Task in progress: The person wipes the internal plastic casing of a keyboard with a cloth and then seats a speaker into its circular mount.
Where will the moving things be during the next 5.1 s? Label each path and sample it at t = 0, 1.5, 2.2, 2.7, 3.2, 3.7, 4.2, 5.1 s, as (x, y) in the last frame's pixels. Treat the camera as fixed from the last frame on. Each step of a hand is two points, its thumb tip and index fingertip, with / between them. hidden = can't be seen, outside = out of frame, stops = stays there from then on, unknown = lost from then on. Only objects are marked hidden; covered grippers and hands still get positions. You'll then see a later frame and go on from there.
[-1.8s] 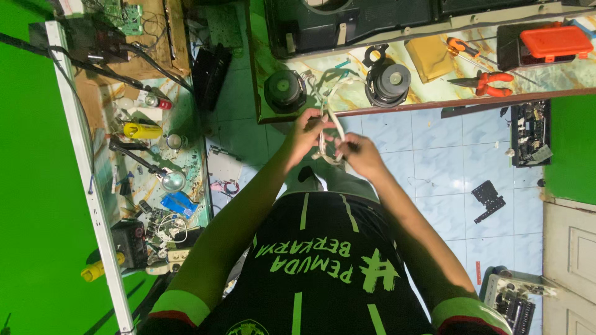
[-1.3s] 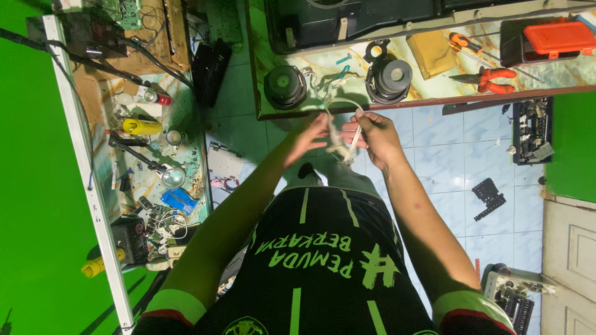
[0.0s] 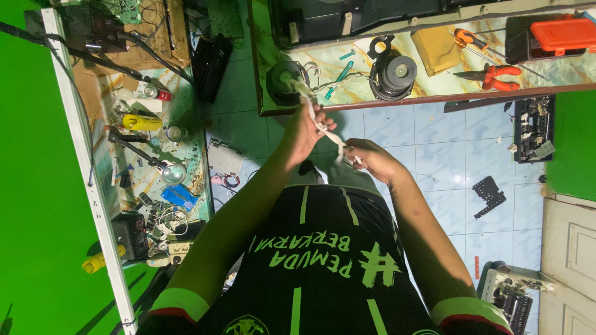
round black speaker with silver cone: (287, 82) (287, 82) (287, 82) (287, 82) (287, 82) (287, 82) (276, 88) (313, 87)
white speaker wire bundle: (321, 128) (335, 121) (326, 126) (382, 82) (366, 90) (319, 62) hidden hidden
left hand: (301, 99)/(319, 110) (332, 126)/(344, 123) (332, 146)/(327, 148) (353, 110)/(348, 120) (355, 117)/(353, 116) (272, 95)/(271, 90) (276, 98)/(269, 85) (302, 117)/(303, 88)
right hand: (350, 150)/(342, 146) (332, 150)/(331, 149) (363, 153)/(350, 127) (374, 109)/(374, 114) (380, 110)/(374, 110) (332, 92)/(327, 94) (290, 99)/(300, 92) (340, 90)/(325, 92)

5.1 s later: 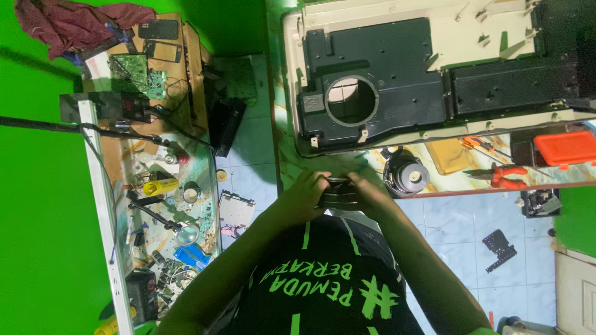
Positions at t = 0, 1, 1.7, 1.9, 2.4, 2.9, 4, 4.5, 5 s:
round black speaker with silver cone: (339, 192) (357, 181) (382, 153) (386, 126) (366, 100) (338, 88) (332, 96) (329, 87) (331, 86)
left hand: (325, 209)/(327, 185) (332, 181)/(341, 163) (342, 156)/(348, 142) (345, 132)/(347, 113) (332, 114)/(319, 96) (314, 94)/(307, 90) (314, 103)/(305, 95) (312, 103)/(310, 81) (314, 103)/(313, 83)
right hand: (359, 177)/(344, 173) (371, 178)/(370, 167) (390, 163)/(393, 143) (400, 144)/(396, 119) (384, 103)/(380, 87) (356, 85)/(354, 80) (359, 103)/(364, 100) (349, 99)/(350, 79) (355, 96)/(352, 78)

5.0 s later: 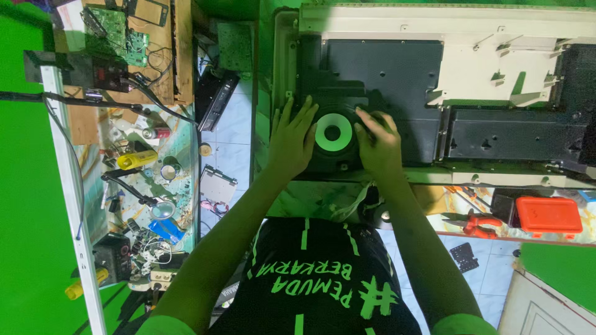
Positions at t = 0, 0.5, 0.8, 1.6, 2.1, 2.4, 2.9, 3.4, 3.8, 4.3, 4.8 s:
left hand: (313, 128)/(316, 105) (314, 130)/(318, 107) (314, 130)/(318, 108) (315, 130)/(313, 100) (318, 127)/(309, 96) (318, 125)/(314, 98) (320, 124)/(316, 99) (323, 123)/(317, 94) (324, 118)/(315, 93) (319, 126)/(314, 95) (319, 111)/(309, 91)
right hand: (358, 127)/(359, 109) (361, 128)/(359, 111) (361, 132)/(359, 107) (351, 134)/(365, 112) (357, 131)/(367, 114) (358, 125)/(370, 118) (354, 117)/(370, 106) (354, 128)/(362, 115) (359, 127)/(370, 122) (367, 129)/(375, 121) (364, 135)/(369, 134)

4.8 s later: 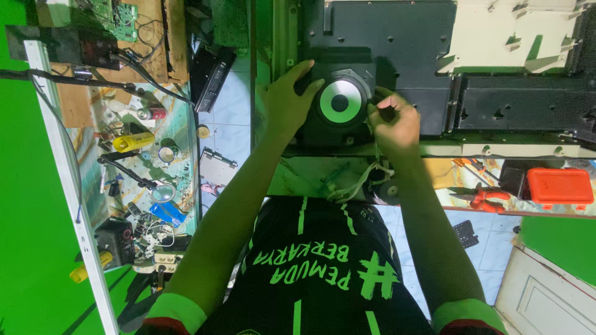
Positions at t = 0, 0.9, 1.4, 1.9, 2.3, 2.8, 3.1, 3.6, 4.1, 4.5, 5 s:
left hand: (322, 83)/(311, 61) (326, 89)/(313, 61) (325, 82)/(310, 60) (323, 101)/(318, 73) (323, 99)/(321, 76) (319, 100)/(318, 77) (318, 105)/(316, 77) (320, 100)/(305, 63) (317, 98)/(309, 64) (317, 100)/(309, 66) (319, 94)/(311, 63)
right hand: (370, 108)/(375, 108) (360, 110)/(378, 71) (359, 110)/(374, 77) (363, 92)/(363, 74) (367, 98)/(369, 81) (365, 93)/(366, 79) (364, 92)/(366, 77) (356, 100)/(374, 68) (352, 95)/(371, 64) (349, 91)/(368, 63) (353, 86)/(374, 73)

